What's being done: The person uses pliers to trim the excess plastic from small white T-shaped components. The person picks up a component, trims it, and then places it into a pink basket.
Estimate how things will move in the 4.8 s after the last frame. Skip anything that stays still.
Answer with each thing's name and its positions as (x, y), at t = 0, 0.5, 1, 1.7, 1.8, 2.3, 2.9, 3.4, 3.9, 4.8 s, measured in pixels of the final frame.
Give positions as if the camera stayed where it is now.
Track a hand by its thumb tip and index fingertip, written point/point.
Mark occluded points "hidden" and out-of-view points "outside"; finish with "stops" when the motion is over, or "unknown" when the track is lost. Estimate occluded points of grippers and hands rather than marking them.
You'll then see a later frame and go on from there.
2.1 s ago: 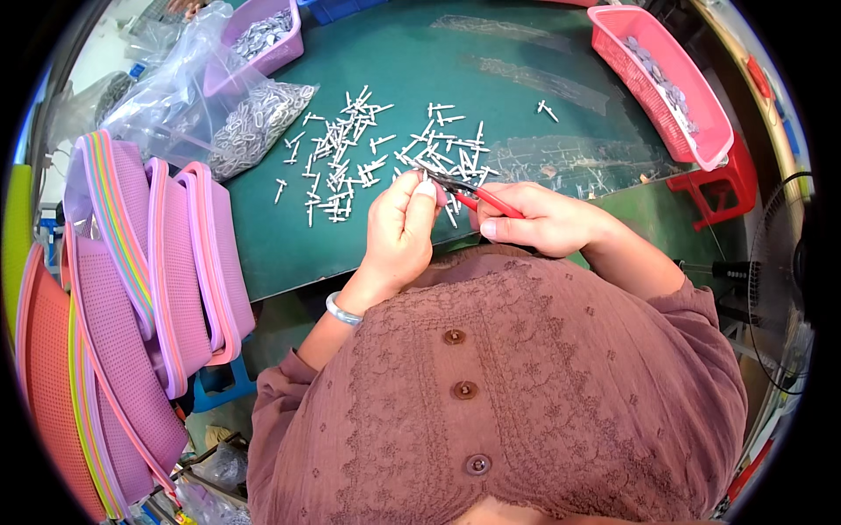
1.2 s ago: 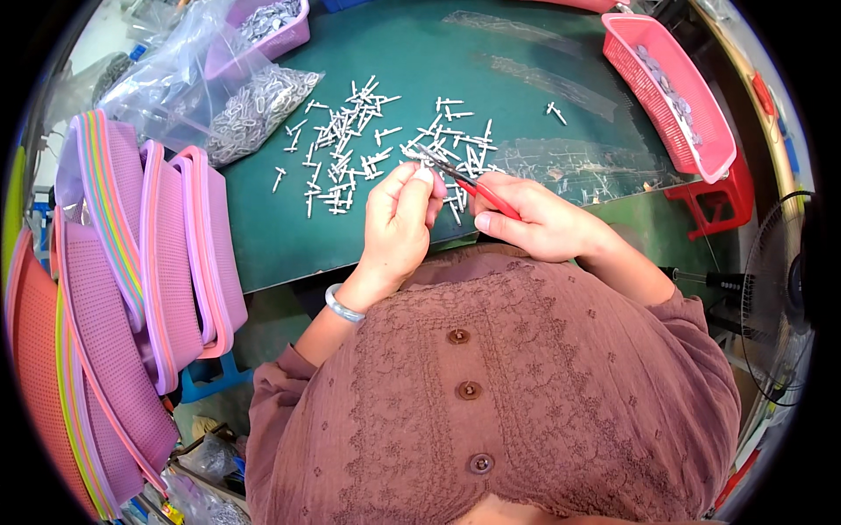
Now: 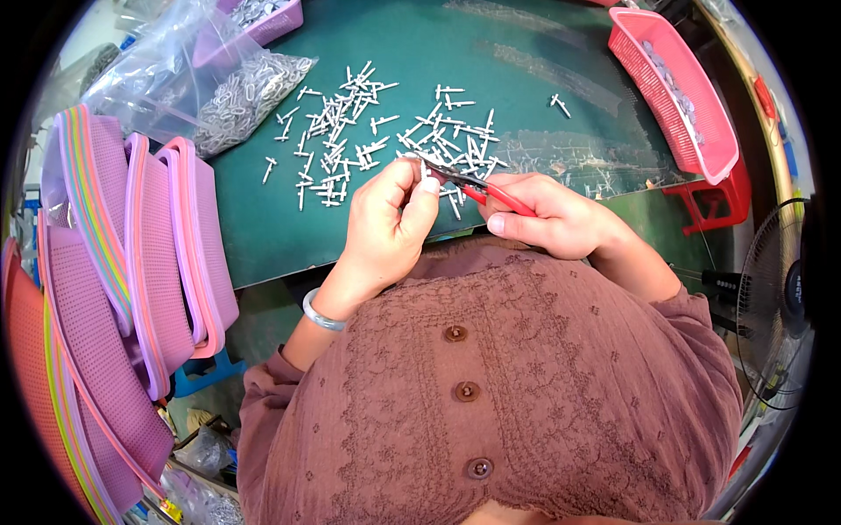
red-handled pliers: (476, 188) (472, 194) (464, 201) (451, 202) (446, 205) (390, 240) (337, 281) (336, 253) (591, 88) (574, 116)
white T-shaped component: (423, 167) (417, 176) (406, 189) (399, 196) (394, 200) (352, 236) (311, 275) (272, 260) (326, 217) (374, 210)
left hand: (426, 180)/(430, 196) (425, 189)/(437, 203) (411, 201)/(424, 214) (406, 210)/(418, 217) (401, 212)/(414, 220) (361, 251)/(373, 253) (320, 287)/(335, 284) (278, 268)/(303, 269) (329, 227)/(340, 227) (367, 228)/(364, 218)
right hand: (492, 227)/(500, 224) (491, 236)/(503, 234) (489, 243)/(505, 239) (484, 243)/(507, 241) (479, 244)/(504, 241) (438, 271)/(465, 264) (388, 301)/(426, 286) (390, 272)/(401, 263) (585, 109)/(595, 103) (561, 95)/(570, 81)

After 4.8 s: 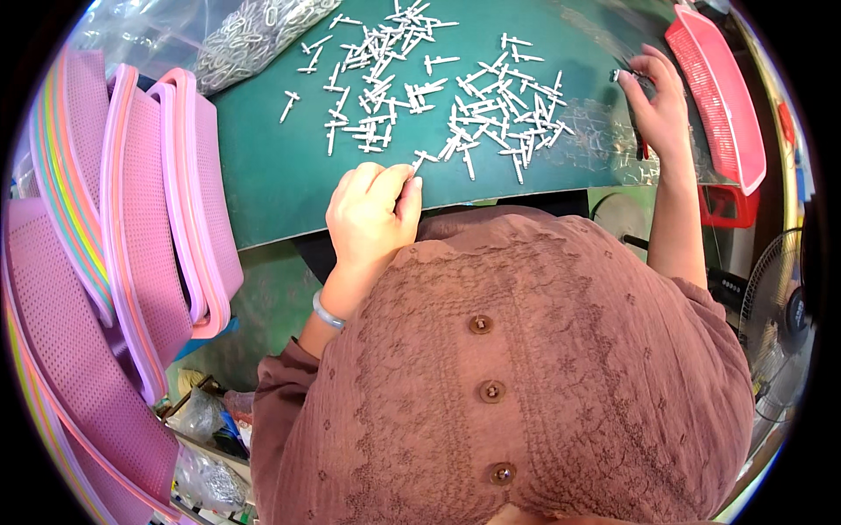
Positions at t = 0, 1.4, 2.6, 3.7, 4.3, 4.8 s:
white T-shaped component: hidden (438, 34) (479, 55) hidden hidden hidden
left hand: (408, 181)/(407, 169) (414, 197)/(411, 182) stops
right hand: (625, 74)/(634, 62) (439, 37)/(435, 43) (496, 54)/(498, 52) (481, 69)/(479, 67) (455, 89)/(454, 85) (456, 82)/(456, 78)

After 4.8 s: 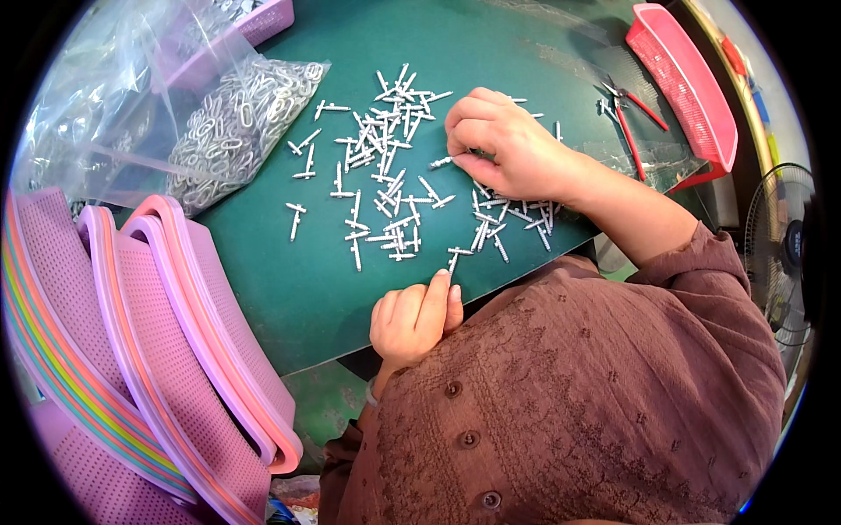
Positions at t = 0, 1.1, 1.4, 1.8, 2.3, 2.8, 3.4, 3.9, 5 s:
white T-shaped component: (435, 194) (436, 172) (436, 166) (456, 165) stops
white T-shaped component: hidden hidden hidden (443, 88) (455, 114) hidden hidden hidden hidden
white T-shaped component: hidden hidden hidden hidden (437, 98) (437, 98) (452, 107) (463, 127) hidden
right hand: (464, 159)/(464, 156) (461, 192)/(450, 188) (458, 165)/(459, 159) (460, 99)/(461, 107) (480, 117)/(485, 115) (490, 139)/(487, 134) (474, 103)/(468, 98) (483, 117)/(475, 116) (451, 84)/(452, 88)

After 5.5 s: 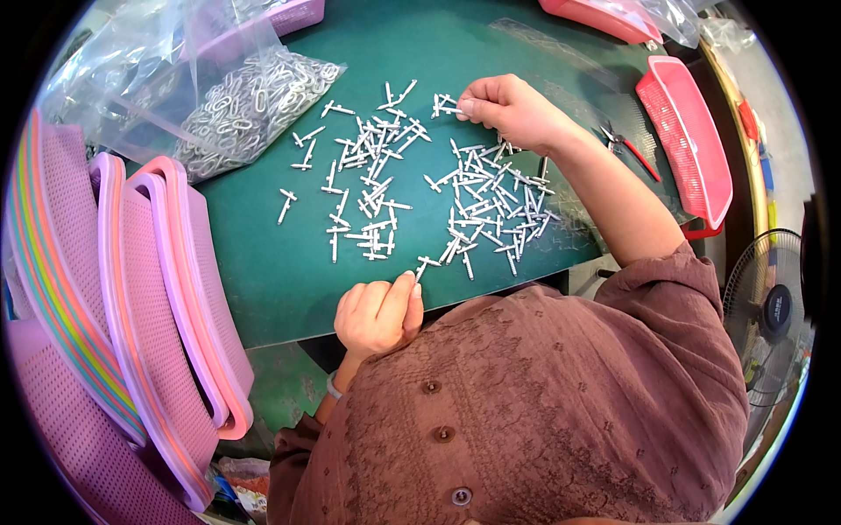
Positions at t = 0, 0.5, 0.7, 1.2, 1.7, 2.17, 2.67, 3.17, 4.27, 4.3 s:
red-handled pliers: (622, 144) (622, 144) (622, 144) (622, 144) (650, 140) (374, 372) (361, 350) (360, 346) (364, 321) (366, 319)
white T-shaped component: (448, 110) (443, 138) (402, 211) (422, 261) (332, 353) (307, 368) (295, 365) (299, 358) (309, 351) (310, 350)
left hand: (412, 285)/(409, 276) (405, 281)/(402, 268) (396, 251)/(383, 216) (413, 264)/(426, 257) (324, 356)/(333, 350) (300, 369)/(313, 374) (288, 365)/(303, 370) (293, 360)/(305, 361) (294, 343)/(314, 350) (294, 340)/(314, 349)
right hand: (459, 106)/(458, 115) (462, 139)/(459, 145) (423, 213)/(417, 218) (599, 174)/(628, 123) (638, 146)/(647, 129) (416, 370)/(430, 359) (401, 355)/(423, 344) (398, 351)/(422, 339) (406, 324)/(422, 314) (406, 321)/(423, 312)

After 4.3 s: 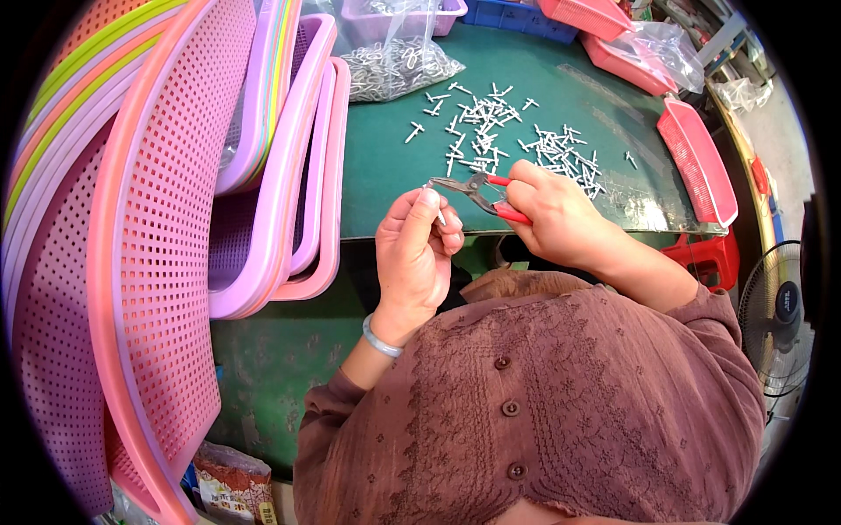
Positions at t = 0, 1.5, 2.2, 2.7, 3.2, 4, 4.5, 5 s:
red-handled pliers: (485, 193) (493, 185) (487, 187) (485, 187) (484, 186) (577, 139) (647, 161) (649, 163)
white T-shaped component: (435, 205) (436, 187) (436, 189) (436, 189) (436, 188) (436, 175) (465, 167) (475, 161)
left hand: (423, 192)/(439, 203) (421, 182)/(440, 187) (428, 184)/(441, 189) (424, 182)/(440, 192) (424, 180)/(438, 194) (429, 173)/(442, 176) (468, 171)/(467, 165) (477, 169)/(473, 159)
right hand: (506, 218)/(521, 209) (503, 217)/(524, 210) (500, 219)/(520, 211) (503, 217)/(517, 210) (507, 217)/(518, 206) (570, 163)/(581, 161) (639, 173)/(649, 177) (638, 175)/(649, 176)

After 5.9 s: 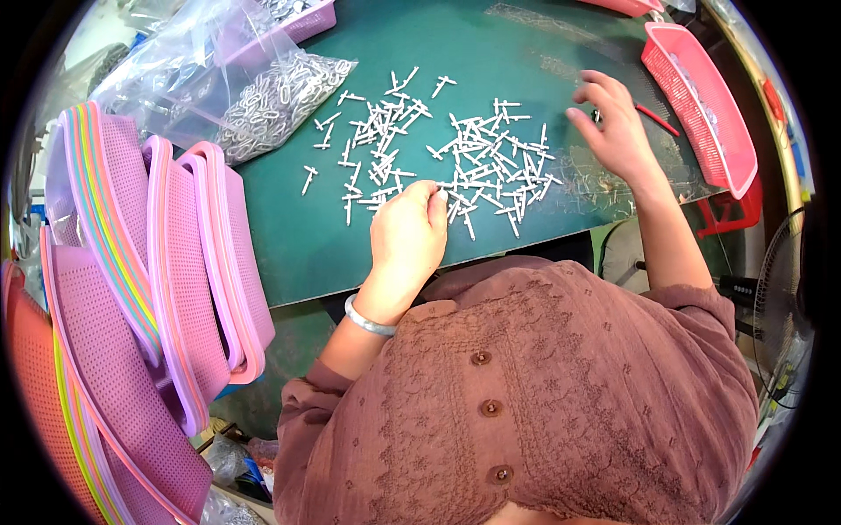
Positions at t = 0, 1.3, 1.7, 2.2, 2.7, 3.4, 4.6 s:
white T-shaped component: (442, 84) (442, 84) (442, 84) (442, 84) (442, 84) (458, 83) (455, 104)
left hand: (441, 196)/(434, 191) (370, 235)/(366, 220) stops
right hand: (574, 112)/(582, 98) (466, 116)/(471, 111) (461, 110)/(466, 109) (466, 122)/(467, 117) (465, 120)/(464, 115) (461, 71)/(458, 69) (474, 99)/(473, 98)

